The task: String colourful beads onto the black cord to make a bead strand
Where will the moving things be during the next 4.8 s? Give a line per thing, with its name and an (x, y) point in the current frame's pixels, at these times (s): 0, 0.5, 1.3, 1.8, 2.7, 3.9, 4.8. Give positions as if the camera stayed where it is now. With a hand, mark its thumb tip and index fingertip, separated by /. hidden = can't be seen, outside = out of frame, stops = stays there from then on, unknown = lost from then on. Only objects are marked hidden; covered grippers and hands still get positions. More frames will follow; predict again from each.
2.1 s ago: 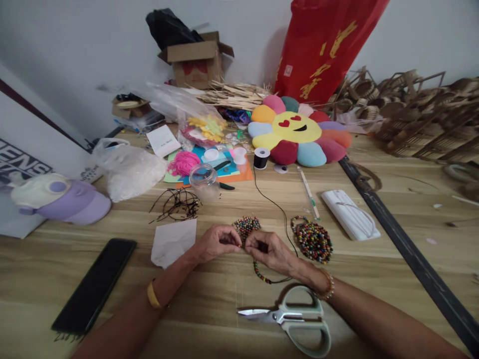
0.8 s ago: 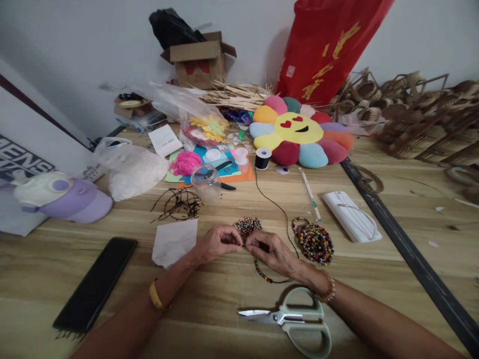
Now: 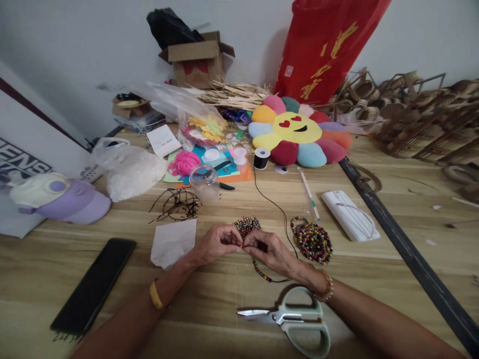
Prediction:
left hand: (244, 252)/(241, 246) (245, 251)/(242, 251) (242, 251)/(241, 250) (233, 229)/(233, 230) (235, 237)/(239, 238) (242, 245)/(239, 241) (242, 246)/(240, 242)

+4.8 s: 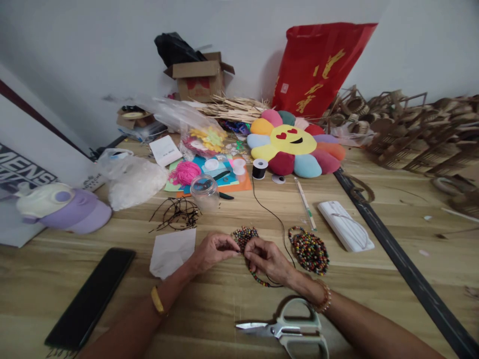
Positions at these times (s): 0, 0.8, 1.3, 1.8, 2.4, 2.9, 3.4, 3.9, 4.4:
left hand: (241, 256)/(239, 253) (241, 257)/(239, 253) (241, 258)/(241, 256) (242, 261)/(239, 260) (243, 257)/(241, 260) (240, 252)/(234, 255) (242, 254)/(238, 257) (242, 254)/(237, 258) (239, 245)/(238, 253)
right hand: (244, 253)/(247, 258) (243, 254)/(247, 259) (243, 256)/(247, 260) (241, 262)/(247, 261) (241, 262)/(246, 263) (242, 266)/(250, 275) (242, 266)/(243, 262) (244, 262)/(246, 262) (247, 254)/(249, 256)

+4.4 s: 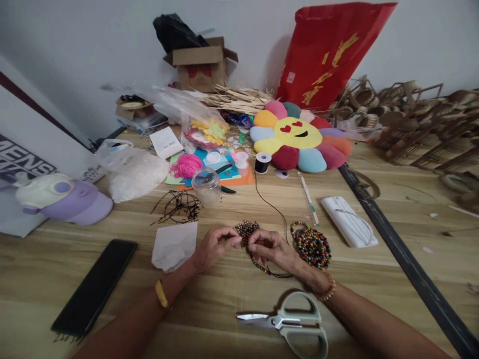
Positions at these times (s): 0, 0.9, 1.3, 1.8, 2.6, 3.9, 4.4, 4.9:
black cord with strung beads: (261, 267) (266, 268) (267, 268) stops
left hand: (241, 239)/(239, 246) (242, 247)/(245, 251) (241, 248)/(241, 247) (241, 248)/(241, 246) (244, 250)/(242, 248) (243, 250)/(242, 249) (244, 254)/(246, 251) (248, 255)/(246, 256)
right hand: (249, 248)/(251, 250) (251, 242)/(255, 247) (250, 248)/(253, 250) (251, 253)/(255, 257) (253, 255)/(254, 259) (252, 256)/(253, 259) (250, 254)/(250, 258) (248, 256)/(250, 257)

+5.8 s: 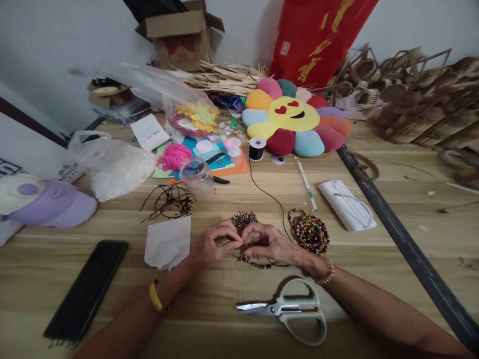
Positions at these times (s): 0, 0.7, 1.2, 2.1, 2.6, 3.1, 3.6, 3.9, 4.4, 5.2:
left hand: (244, 244)/(243, 246) (243, 245)/(242, 247) (234, 234)/(238, 235) (233, 236)/(236, 237) (234, 238)/(234, 238) (236, 241)/(236, 240) (235, 241)/(235, 240) (235, 241)/(236, 241) stops
right hand: (245, 256)/(244, 247) (242, 247)/(244, 246) (241, 241)/(246, 244) (241, 240)/(248, 244) (241, 240)/(248, 245) (245, 241)/(247, 246) (246, 242)/(249, 247) (246, 242)/(248, 247) (245, 243)/(247, 248) (242, 243)/(245, 249)

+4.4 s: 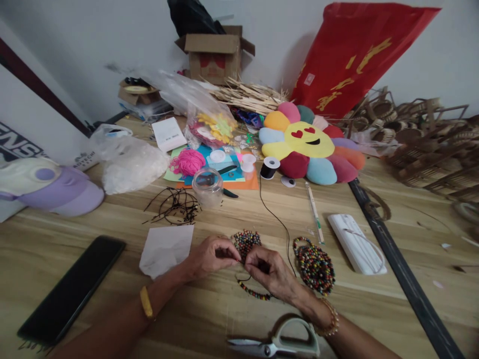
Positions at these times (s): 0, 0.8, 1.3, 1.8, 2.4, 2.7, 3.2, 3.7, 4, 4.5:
black cord with strung beads: (251, 292) (251, 293) (254, 298) (251, 300) (243, 294) (244, 305) (252, 315) (254, 312) stops
left hand: (239, 263)/(239, 263) (240, 266)/(241, 266) (241, 272)/(237, 268) (236, 269)/(231, 266) (234, 267)/(228, 264) (227, 268)/(222, 267) (241, 267)/(237, 266) (243, 265)/(240, 268) (241, 264)/(240, 266) (233, 247)/(235, 248)
right hand: (247, 267)/(250, 273) (244, 266)/(247, 274) (240, 277)/(242, 274) (245, 290)/(250, 293) (242, 294)/(245, 299) (246, 308)/(249, 310) (245, 283)/(242, 271) (243, 272)/(245, 270) (245, 268)/(246, 270) (248, 262)/(250, 268)

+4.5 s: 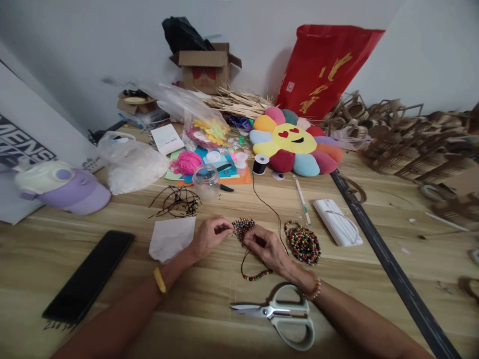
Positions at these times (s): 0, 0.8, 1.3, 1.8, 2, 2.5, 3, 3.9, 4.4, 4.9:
small bead: hidden (234, 232) (235, 235) (236, 239) (237, 239) (237, 240) (238, 241) (238, 241) (239, 242) (239, 247)
left hand: (232, 231)/(233, 232) (232, 235)/(237, 234) (233, 234)/(235, 235) (236, 242)/(236, 240) (236, 243)/(236, 240) (236, 242)/(236, 241) (237, 243)/(236, 242) (237, 243)/(236, 241) (237, 245)/(237, 243) (238, 247)/(236, 246)
right hand: (245, 240)/(247, 246) (246, 239)/(248, 243) (246, 239)/(249, 244) (246, 241)/(248, 245) (245, 242)/(247, 246) (246, 243)/(245, 247) (246, 243)/(246, 246) (246, 244)/(246, 247) (244, 244)/(245, 249) (239, 249)/(242, 249)

